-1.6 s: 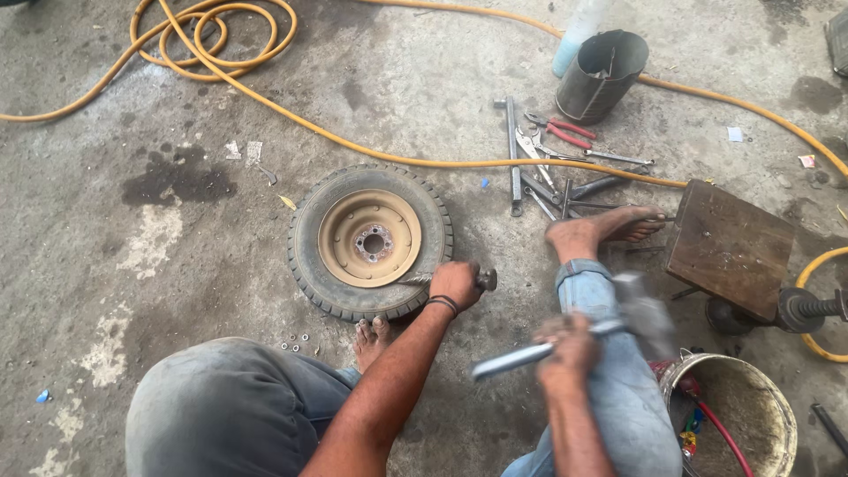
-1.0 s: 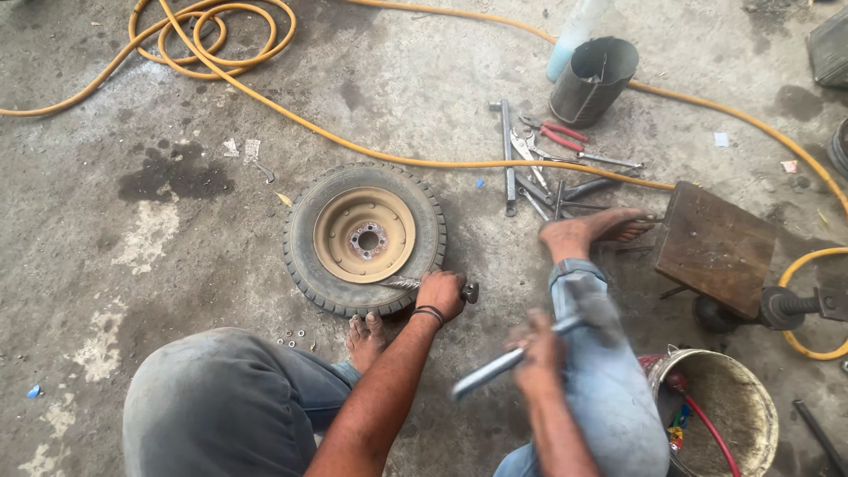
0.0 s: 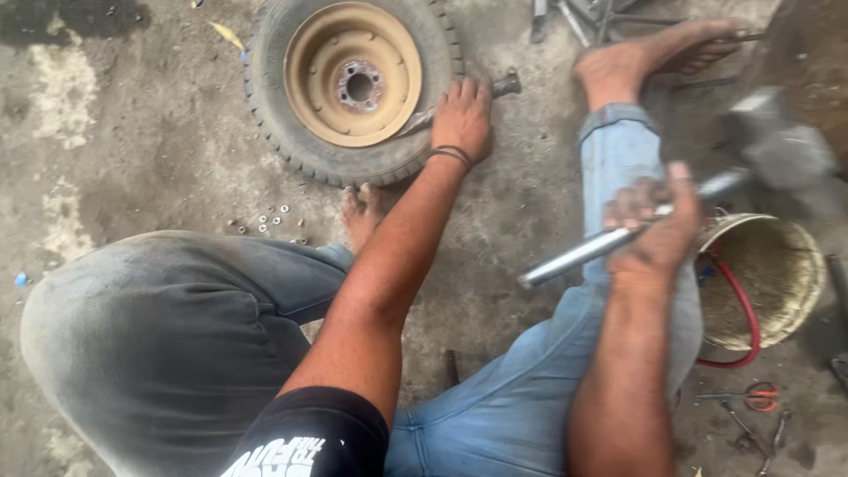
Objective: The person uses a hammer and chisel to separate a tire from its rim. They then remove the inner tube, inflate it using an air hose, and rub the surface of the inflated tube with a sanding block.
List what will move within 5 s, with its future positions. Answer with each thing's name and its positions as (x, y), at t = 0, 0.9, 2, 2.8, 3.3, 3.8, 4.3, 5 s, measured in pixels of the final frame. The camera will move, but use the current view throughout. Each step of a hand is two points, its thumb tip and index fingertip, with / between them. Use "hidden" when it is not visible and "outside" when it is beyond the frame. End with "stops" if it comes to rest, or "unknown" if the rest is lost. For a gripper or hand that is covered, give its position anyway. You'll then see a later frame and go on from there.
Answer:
small rubber tire: (354, 77) (364, 53) (364, 53) (364, 53) (364, 53) (339, 63) (364, 48) (364, 48)
tan and white wheel rim half: (354, 76) (364, 52) (364, 52) (364, 52) (364, 52) (339, 61) (363, 47) (363, 47)
steel-handled sledge hammer: (689, 199) (526, 204) (659, 184) (528, 198) (541, 187) (535, 184) (689, 190) (631, 173)
spiral-grooved steel chisel: (457, 106) (447, 120) (489, 112) (447, 110) (435, 125) (422, 137) (486, 98) (452, 116)
left hand: (475, 114)/(480, 78) (479, 125)/(486, 122) (514, 114)/(509, 110) (482, 107)/(483, 110) (464, 128)/(467, 125) (417, 161)/(372, 105) (513, 112)/(511, 86) (481, 114)/(484, 117)
right hand: (683, 165)/(664, 194) (530, 184)/(531, 188) (641, 147)/(634, 166) (513, 177)/(517, 184) (531, 162)/(539, 169) (516, 165)/(525, 175) (651, 147)/(657, 167) (597, 145)/(597, 160)

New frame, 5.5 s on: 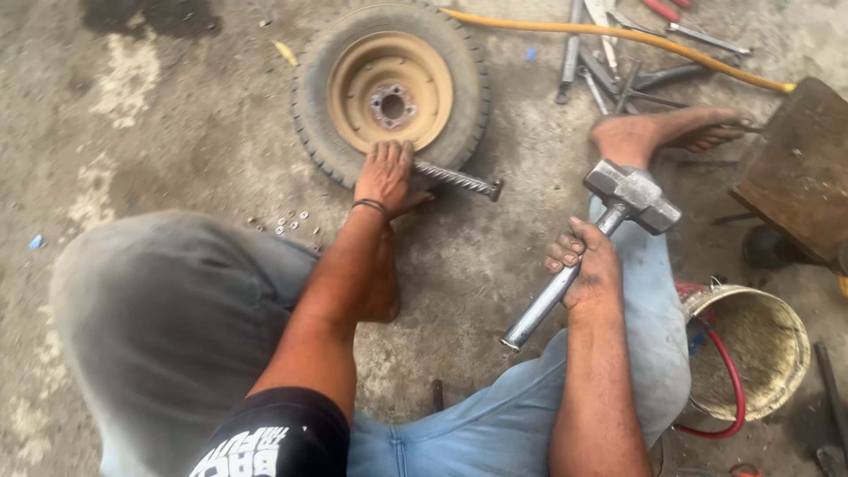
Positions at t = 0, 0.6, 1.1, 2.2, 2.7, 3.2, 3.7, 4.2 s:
small rubber tire: (391, 98) (436, 79) (436, 79) (422, 83) (422, 88) (421, 79) (421, 79) (402, 85)
tan and white wheel rim half: (391, 95) (437, 78) (437, 78) (424, 80) (423, 87) (424, 76) (424, 76) (414, 77)
steel-handled sledge hammer: (590, 245) (738, 266) (700, 248) (520, 243) (670, 226) (539, 245) (526, 235) (540, 238)
spiral-grooved steel chisel: (450, 176) (518, 158) (493, 154) (463, 169) (511, 134) (471, 160) (455, 153) (460, 170)
left hand: (430, 194)/(404, 139) (533, 162)/(531, 156) (509, 159)/(513, 162) (444, 165)/(465, 135) (504, 156)/(487, 111) (506, 174)/(507, 168) (491, 177)/(499, 171) (460, 184)/(451, 127)
right hand: (576, 222)/(583, 234) (701, 222)/(695, 239) (674, 215)/(667, 237) (503, 220)/(506, 226) (651, 216)/(653, 231) (532, 224)/(535, 231) (520, 223)/(519, 228) (533, 222)/(538, 231)

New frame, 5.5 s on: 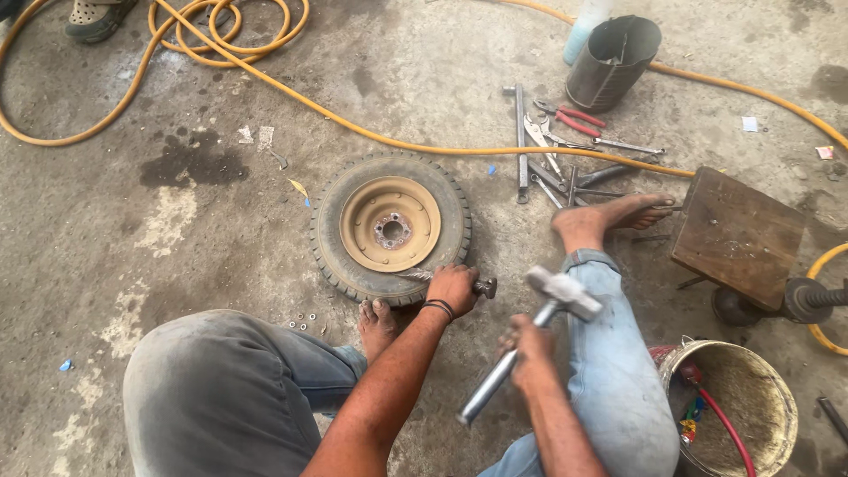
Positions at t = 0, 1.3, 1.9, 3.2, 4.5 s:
small rubber tire: (391, 229) (391, 229) (391, 229) (426, 266) (437, 272)
tan and white wheel rim half: (391, 225) (391, 225) hidden (466, 277) (456, 278)
steel-handled sledge hammer: (533, 331) (549, 318) (566, 316) (634, 293) (558, 306)
spiral-grooved steel chisel: (448, 281) (426, 301) hidden (515, 384) (515, 384)
left hand: (472, 292)/(472, 284) (445, 316)/(445, 315) (521, 325)/(516, 310) (442, 212)/(417, 198) (425, 210)/(407, 202)
right hand: (514, 318)/(518, 324) (515, 302)/(523, 313) (547, 328)/(568, 310) (595, 306)/(586, 313) (500, 363)/(499, 374)

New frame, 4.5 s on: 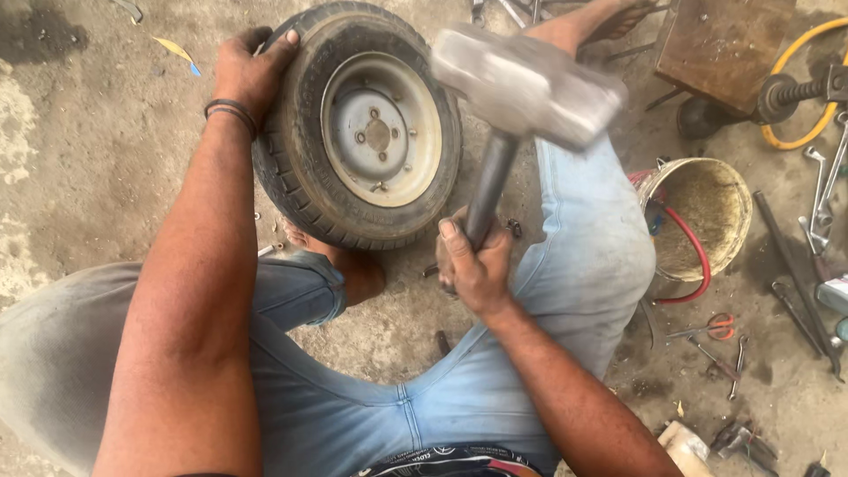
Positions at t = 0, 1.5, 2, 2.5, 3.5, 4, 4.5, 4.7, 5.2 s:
small rubber tire: (358, 126) (376, 155) (384, 157) (379, 147) (393, 160) (391, 159) (399, 152) stops
tan and white wheel rim half: (374, 133) (377, 153) (381, 153) (377, 147) (383, 153) (383, 157) (387, 149) stops
steel-handled sledge hammer: (501, 146) (580, 127) (472, 143) (449, 147) (467, 137) (472, 126) (469, 107) (455, 129) (465, 114)
left hand: (295, 42)/(269, 34) (293, 81)/(271, 83) (303, 85)/(279, 87) (323, 112)/(275, 96) (338, 109)/(291, 88) (338, 120)/(286, 92) stops
right hand: (441, 233)/(443, 244) (488, 190)/(493, 208) (448, 194)/(455, 209) (440, 182)/(450, 188) (453, 185)/(463, 196) (456, 170)/(453, 195) (476, 149)/(472, 180) (441, 166)/(448, 188) (461, 159)/(458, 170)

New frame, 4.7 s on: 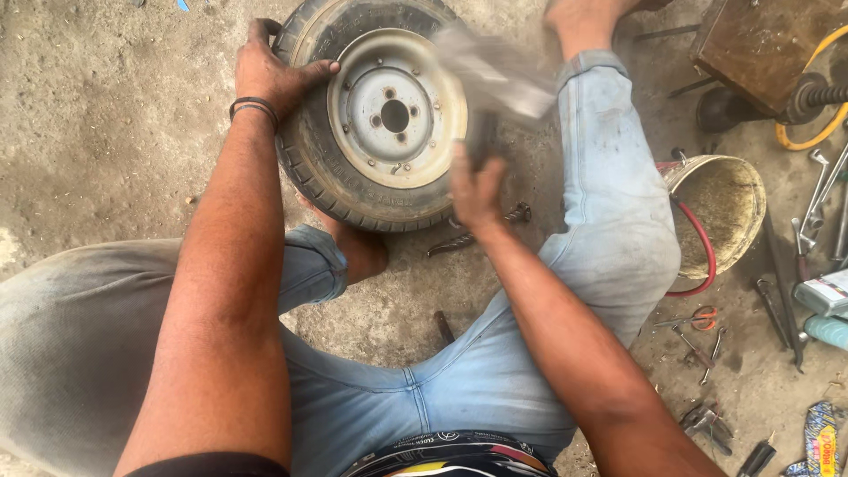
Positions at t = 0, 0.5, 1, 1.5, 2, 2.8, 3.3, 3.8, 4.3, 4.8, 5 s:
small rubber tire: (382, 110) (387, 112) (392, 109) (392, 107) (400, 103) (400, 95) (425, 57) (534, 98) (476, 165) (476, 165) (508, 147)
tan and white wheel rim half: (391, 114) (388, 114) (390, 112) (388, 109) (389, 116) (385, 113) (444, 156) (444, 156) (374, 152) (363, 91) (378, 69)
steel-handled sledge hammer: (488, 113) (511, 102) (506, 93) (475, 119) (461, 128) (480, 128) (514, 176) (410, 256) stops
left hand: (333, 74)/(275, 32) (333, 71)/(274, 28) (341, 72)/(280, 32) (340, 67)/(279, 27) (354, 73)/(295, 31) (357, 53)/outside outside (618, 153)/(607, 100) (464, 100)/(449, 81) (378, 136)/(367, 119) (361, 116)/(366, 95)
right hand: (450, 143)/(451, 166) (478, 141)/(468, 150) (494, 128)/(485, 156) (471, 131)/(466, 153) (454, 145)/(457, 167) (472, 144)/(469, 164) (479, 175)/(482, 184) (574, 149)/(546, 135) (817, 297)/outside (791, 246)/outside (627, 160)/(677, 138)

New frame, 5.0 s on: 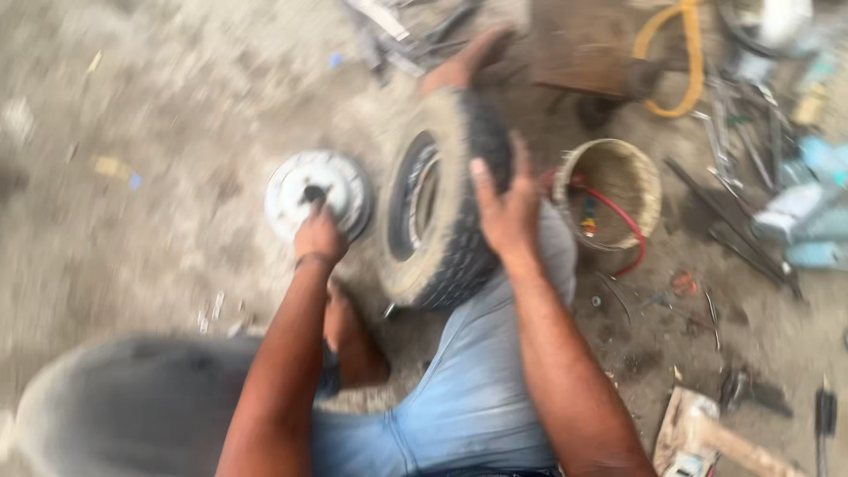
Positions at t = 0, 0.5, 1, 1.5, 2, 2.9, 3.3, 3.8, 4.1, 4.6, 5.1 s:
small rubber tire: (444, 199) (448, 204) (430, 197) (407, 189) (389, 185) (265, 184) (275, 186) (223, 278) (246, 255) (267, 218) (282, 180)
tan and white wheel rim half: (317, 196) (276, 221) (149, 347) (166, 342) stops
long red-handled screwdriver: hidden hidden hidden hidden hidden hidden hidden (584, 293) (565, 294) (544, 295) hidden
left hand: (330, 234)/(328, 218) (310, 246)/(290, 224) (208, 273)/(170, 281) (297, 251)/(299, 220) (319, 236)/(312, 241) (287, 219)/(264, 198) (339, 202)/(307, 196) (325, 232)/(313, 227) (323, 212)/(308, 215) (314, 202)/(299, 202) (354, 206)/(331, 201)
right hand: (469, 162)/(508, 130) (469, 168)/(499, 136) (429, 150)/(470, 121) (395, 129)/(444, 94) (380, 99)/(414, 75) (406, 121)/(406, 123) (409, 153)/(410, 153) (371, 210)/(374, 198) (559, 240)/(567, 237) (550, 354)/(569, 333) (526, 226)/(527, 196)

